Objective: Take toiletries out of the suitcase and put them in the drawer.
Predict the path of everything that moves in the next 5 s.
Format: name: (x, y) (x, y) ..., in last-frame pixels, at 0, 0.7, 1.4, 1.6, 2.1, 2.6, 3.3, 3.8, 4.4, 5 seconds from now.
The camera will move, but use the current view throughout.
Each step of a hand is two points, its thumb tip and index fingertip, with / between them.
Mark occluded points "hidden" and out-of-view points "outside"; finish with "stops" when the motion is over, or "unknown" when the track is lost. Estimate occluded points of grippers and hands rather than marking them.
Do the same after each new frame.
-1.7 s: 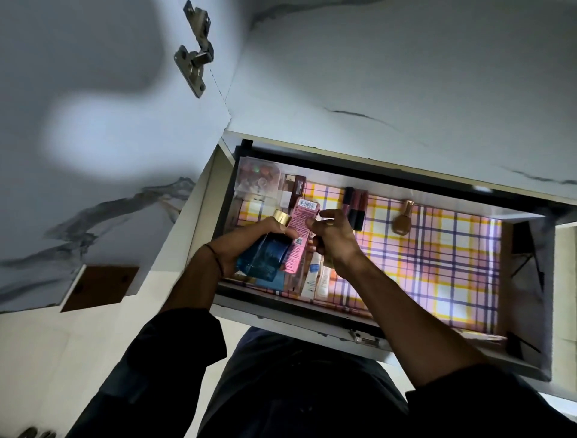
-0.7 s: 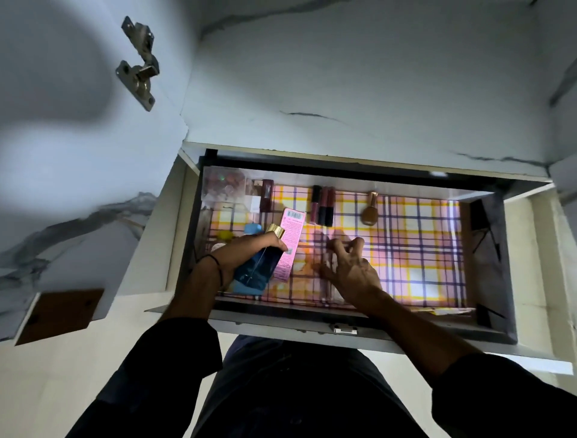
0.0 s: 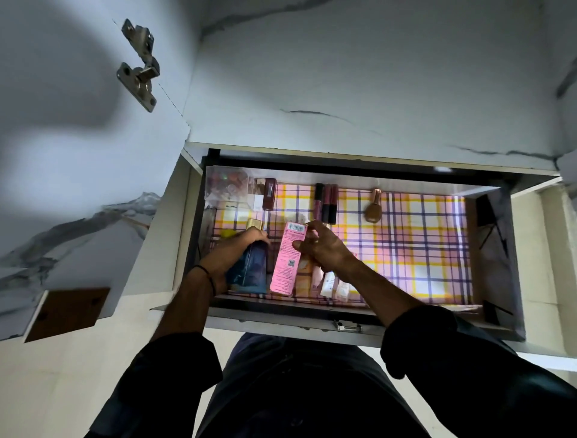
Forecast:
blue perfume bottle with gold cap: (250, 262) (229, 248) (265, 245) (299, 256) (316, 270) (307, 278) (293, 271) (290, 271) (298, 267) (298, 267)
pink carton: (288, 258) (275, 258) (272, 263) (272, 263) (272, 263) (268, 262) (264, 260) (263, 261) (270, 251) (270, 251)
pale pink tube: (317, 275) (317, 274) (316, 273) (329, 275) (350, 276) (351, 277) (351, 264) (351, 264) (350, 274) hidden
white tube with blue label: (328, 283) (328, 283) (328, 284) (342, 284) (366, 283) (364, 282) (362, 267) (362, 267) (361, 273) (334, 275)
clear bottle with pink cap: (343, 288) (343, 288) (343, 288) (343, 288) (343, 288) (343, 288) (343, 288) (343, 288) (343, 288) (378, 286)
small yellow tube: hidden hidden hidden hidden hidden hidden hidden hidden (383, 280) (354, 282)
left hand: (270, 235)/(270, 245) (243, 214)/(248, 230) (288, 233)/(282, 237) (319, 249)/(296, 238) (326, 258)/(296, 233) (314, 263)/(291, 232) (256, 248)/(262, 222) (256, 253)/(262, 223) (352, 274)/(362, 241) (330, 277)/(343, 247)
right hand: (297, 247)/(302, 236) (279, 246)/(288, 230) (312, 256)/(331, 233) (322, 267)/(342, 241) (341, 271)/(354, 246) (340, 272)/(356, 248) (289, 280)/(299, 246) (285, 278)/(293, 247) (386, 263)/(392, 259) (353, 271)/(350, 251)

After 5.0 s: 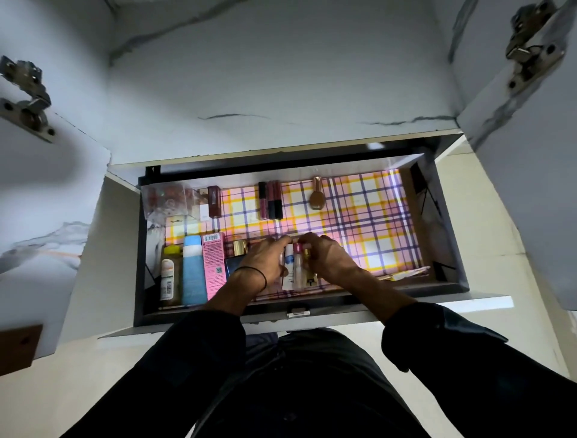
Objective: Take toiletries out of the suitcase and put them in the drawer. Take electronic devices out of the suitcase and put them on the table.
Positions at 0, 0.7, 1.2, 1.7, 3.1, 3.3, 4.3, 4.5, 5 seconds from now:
mauve lip gloss with black cap: (263, 200) (263, 200) (262, 199) (251, 197) (260, 204) (263, 202) (259, 212) (259, 212) hidden
left hand: (285, 269)/(292, 238) (281, 262)/(276, 230) (261, 209)/(252, 206) (243, 207)/(233, 204) (255, 213)/(249, 195) (257, 214)/(260, 199) (167, 332)/(173, 318) outside outside
right hand: (305, 258)/(299, 241) (301, 257)/(298, 237) (279, 209)/(285, 197) (281, 208)/(287, 196) (277, 212)/(279, 192) (276, 212)/(276, 191) (199, 327)/(181, 312) outside outside

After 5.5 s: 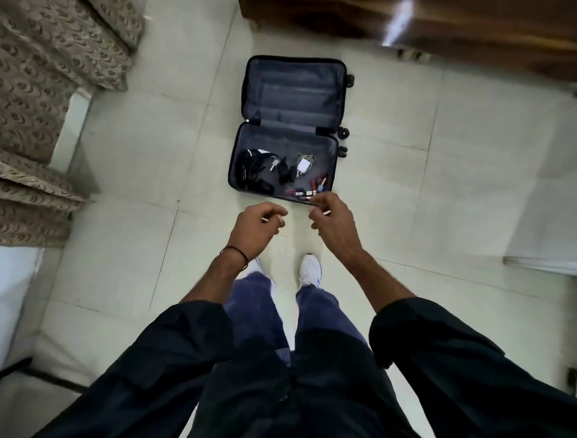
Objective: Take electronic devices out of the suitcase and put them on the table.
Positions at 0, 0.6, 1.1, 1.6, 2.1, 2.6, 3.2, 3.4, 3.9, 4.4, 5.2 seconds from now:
white cream tube: (263, 152) (263, 152) (263, 152) (267, 151) (281, 154) (270, 146) (247, 142) (243, 151) (250, 158) (271, 169) (277, 165)
black headphones: (268, 172) (268, 172) (268, 172) (268, 172) (269, 174) (269, 174) (278, 152) (279, 154) (263, 153) (258, 151) (258, 151)
left hand: (274, 219)/(285, 217) (269, 174)/(275, 176) (273, 177)/(278, 177) (266, 152)/(267, 149) (278, 156)/(271, 155) (270, 148)/(267, 150) (244, 136)/(242, 140) (242, 140)/(243, 142) (258, 152)/(258, 153) (278, 168)/(275, 170) (278, 166)/(282, 161)
right hand: (315, 212)/(311, 205) (294, 176)/(293, 173) (293, 175)/(290, 173) (289, 158)/(287, 156) (285, 168)/(284, 169) (274, 170)/(283, 167) (287, 150)/(291, 155) (288, 152)/(290, 158) (270, 155)/(271, 161) (289, 151)/(283, 146) (295, 171)/(292, 173)

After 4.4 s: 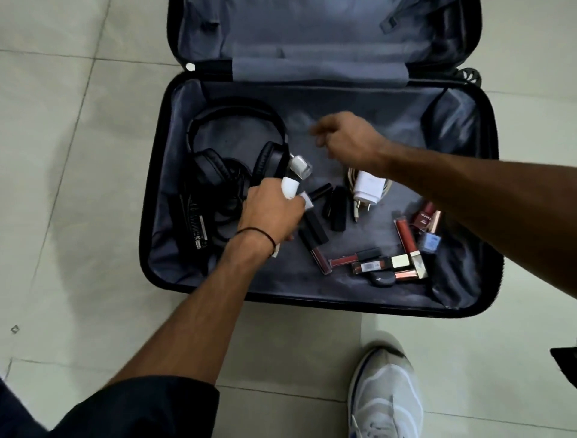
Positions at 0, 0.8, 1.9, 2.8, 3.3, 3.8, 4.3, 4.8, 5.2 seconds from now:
white cream tube: (284, 206) (298, 191) (259, 236) (277, 239) (264, 248) (269, 250) (294, 255) (268, 250) (269, 235)
glitter nail polish with silver cap: (298, 166) (302, 162) (274, 237) hidden hidden hidden hidden hidden (288, 236)
lilac nail polish with black cap: (308, 200) (308, 200) (314, 212) hidden hidden (362, 232) (395, 238) (380, 222) (368, 210)
plum lip gloss with black cap: (316, 252) (316, 252) (316, 252) (291, 251) (280, 246) (287, 251) (307, 262) (287, 253) (291, 231)
bunch of black cosmetic sticks: (336, 208) (336, 208) (336, 208) (338, 213) (343, 214) (348, 214) (358, 215) (347, 203) (347, 197)
black rectangular lipstick: (316, 227) (316, 227) (316, 227) (316, 227) (316, 227) (316, 227) (316, 227) (325, 238) (336, 191)
left hand: (305, 199)/(296, 207) (298, 193)/(307, 176) (279, 215)/(278, 216) (296, 211)/(282, 220) (282, 218)/(272, 222) (288, 221)/(283, 223) (310, 232)/(303, 228) (287, 224)/(281, 226) (287, 203)/(283, 204)
right hand: (331, 142)/(308, 132) (352, 202)/(347, 209) (309, 187)/(323, 194) (339, 201)/(345, 208) (320, 206)/(318, 211) (336, 218)/(339, 226) (353, 202)/(383, 221) (321, 239)/(334, 226) (330, 183)/(337, 198)

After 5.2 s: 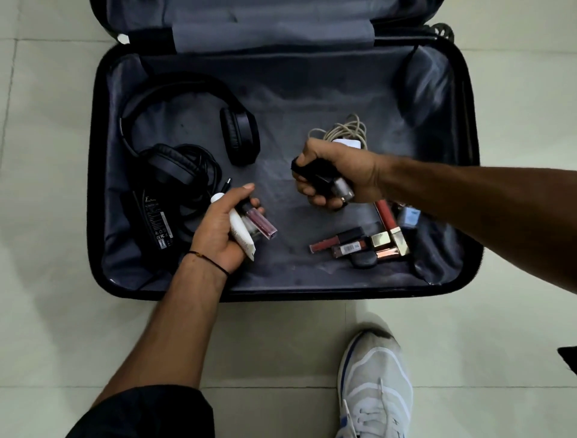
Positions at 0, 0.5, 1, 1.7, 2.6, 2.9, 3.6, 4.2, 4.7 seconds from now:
white cream tube: (237, 227) (198, 278) hidden hidden hidden hidden hidden hidden hidden
lilac nail polish with black cap: (342, 189) (483, 210) hidden hidden hidden hidden hidden hidden hidden
plum lip gloss with black cap: (259, 219) (256, 268) hidden hidden hidden hidden hidden hidden hidden
bunch of black cosmetic sticks: (317, 176) (427, 150) hidden hidden hidden hidden hidden hidden hidden
left hand: (255, 189)/(250, 190) (254, 187)/(242, 182) unknown
right hand: (299, 163)/(308, 179) (412, 124)/(363, 110) unknown

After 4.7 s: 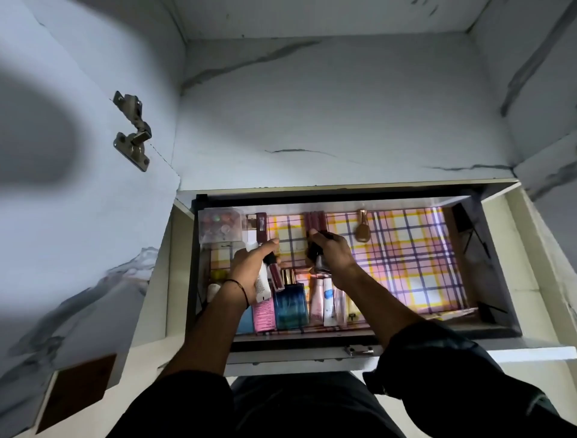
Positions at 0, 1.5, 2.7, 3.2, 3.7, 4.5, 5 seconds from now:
white cream tube: (260, 276) (288, 268) (294, 258) (293, 254) (292, 249) (306, 242) (363, 270)
lilac nail polish with black cap: (322, 262) hidden (363, 236) (381, 218) (375, 224) stops
plum lip gloss with black cap: (275, 273) hidden (310, 229) stops
bunch of black cosmetic sticks: (315, 248) (344, 222) (379, 246) (394, 224) (389, 243) (338, 261) (384, 277)
left hand: (279, 239)/(280, 244) (307, 249)/(309, 253) (307, 239)/(305, 239) (295, 233)/(298, 234) (297, 232)/(296, 232) (310, 226)/(299, 225) (344, 257)/(337, 252)
right hand: (311, 233)/(307, 243) (329, 219)/(339, 229) (362, 237)/(363, 250) (375, 223)/(387, 228) (391, 219)/(383, 231) (326, 245)/(328, 255) (364, 267)/(365, 270)

